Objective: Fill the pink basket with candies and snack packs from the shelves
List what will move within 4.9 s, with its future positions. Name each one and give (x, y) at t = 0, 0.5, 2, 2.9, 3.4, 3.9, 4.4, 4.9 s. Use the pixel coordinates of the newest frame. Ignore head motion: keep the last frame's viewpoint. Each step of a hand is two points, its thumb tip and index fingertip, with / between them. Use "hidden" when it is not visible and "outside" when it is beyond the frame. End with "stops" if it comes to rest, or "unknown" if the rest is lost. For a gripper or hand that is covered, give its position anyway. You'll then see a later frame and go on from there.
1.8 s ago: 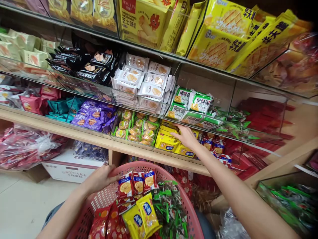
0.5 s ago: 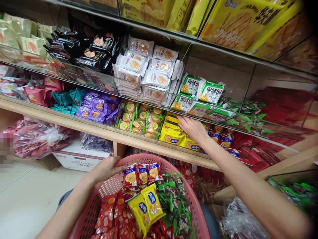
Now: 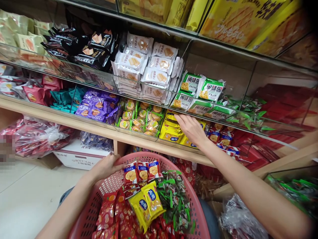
pink plastic basket: (142, 204) (142, 205) (141, 218) (141, 221) (141, 220) (141, 219) (138, 211) (141, 202)
yellow snack pack: (185, 127) (183, 144) (137, 225) (140, 213) (140, 214) (139, 209) stops
right hand: (183, 124)/(174, 115) (189, 148)/(192, 138) (143, 227)/(143, 230) (140, 226)/(145, 229) (144, 233)/(148, 233) (138, 227)/(143, 230) (162, 208)/(162, 206) (179, 129)/(179, 122)

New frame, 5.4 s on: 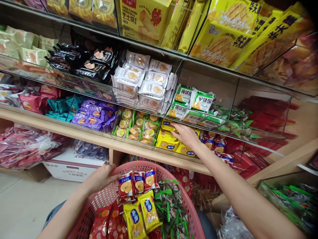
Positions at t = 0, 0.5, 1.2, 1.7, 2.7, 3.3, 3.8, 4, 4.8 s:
pink plastic basket: (138, 211) (138, 212) (136, 220) (136, 224) (135, 224) (135, 225) (135, 218) (135, 216) (137, 213)
yellow snack pack: hidden (179, 136) (170, 166) (168, 184) (162, 208) (151, 209) (149, 206) (152, 210) (152, 210)
right hand: (173, 131)/(170, 124) (176, 134)/(172, 128) (176, 168)/(172, 164) (174, 179)/(173, 167) (162, 197)/(161, 188) (152, 204)/(156, 191) (147, 221)/(150, 202) (160, 186)/(162, 174) (191, 137)/(187, 126)

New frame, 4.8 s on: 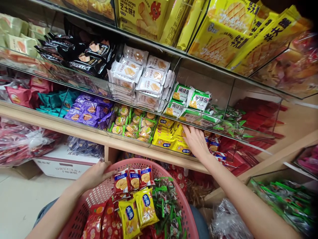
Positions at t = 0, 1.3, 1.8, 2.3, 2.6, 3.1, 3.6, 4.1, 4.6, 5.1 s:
pink plastic basket: (131, 210) (130, 225) (131, 225) (132, 224) (133, 224) (133, 223) (132, 217) (133, 211) stops
yellow snack pack: (185, 131) hidden hidden (129, 221) (129, 213) (129, 211) (130, 210) stops

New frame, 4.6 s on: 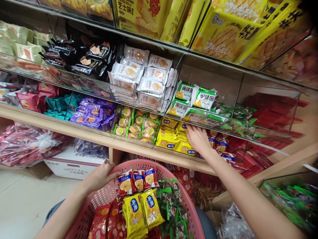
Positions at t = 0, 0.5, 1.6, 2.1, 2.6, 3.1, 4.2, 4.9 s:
pink plastic basket: (137, 211) (137, 212) (134, 222) (135, 214) (136, 202) (138, 197) (133, 224) (136, 224)
yellow snack pack: (186, 127) (188, 130) (155, 195) (151, 206) (150, 211) (150, 211) (150, 211) hidden
yellow snack pack: hidden hidden hidden hidden hidden (178, 130) (154, 191) (151, 205)
right hand: (188, 132)/(186, 123) (194, 134)/(188, 124) (160, 198)/(158, 194) (158, 203)/(157, 200) (173, 170)/(168, 167) (172, 127)/(171, 120) (161, 197)/(158, 185) (139, 216)/(140, 205)

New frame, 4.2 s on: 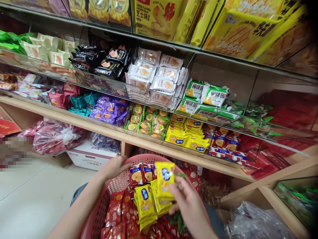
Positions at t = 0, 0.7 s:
yellow snack pack: (165, 179) (161, 193)
right hand: (172, 184)/(169, 175) (151, 200)/(151, 192)

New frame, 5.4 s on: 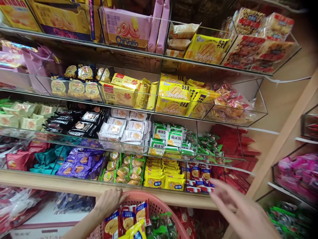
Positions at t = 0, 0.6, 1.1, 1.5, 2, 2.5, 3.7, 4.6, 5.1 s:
pink plastic basket: (137, 227) outside (134, 230) (136, 232) (136, 232) (136, 232) outside outside outside
green and white cracker packs: (175, 138) (175, 138) (175, 138) (175, 138) (175, 138) (176, 140) (194, 208) outside hidden

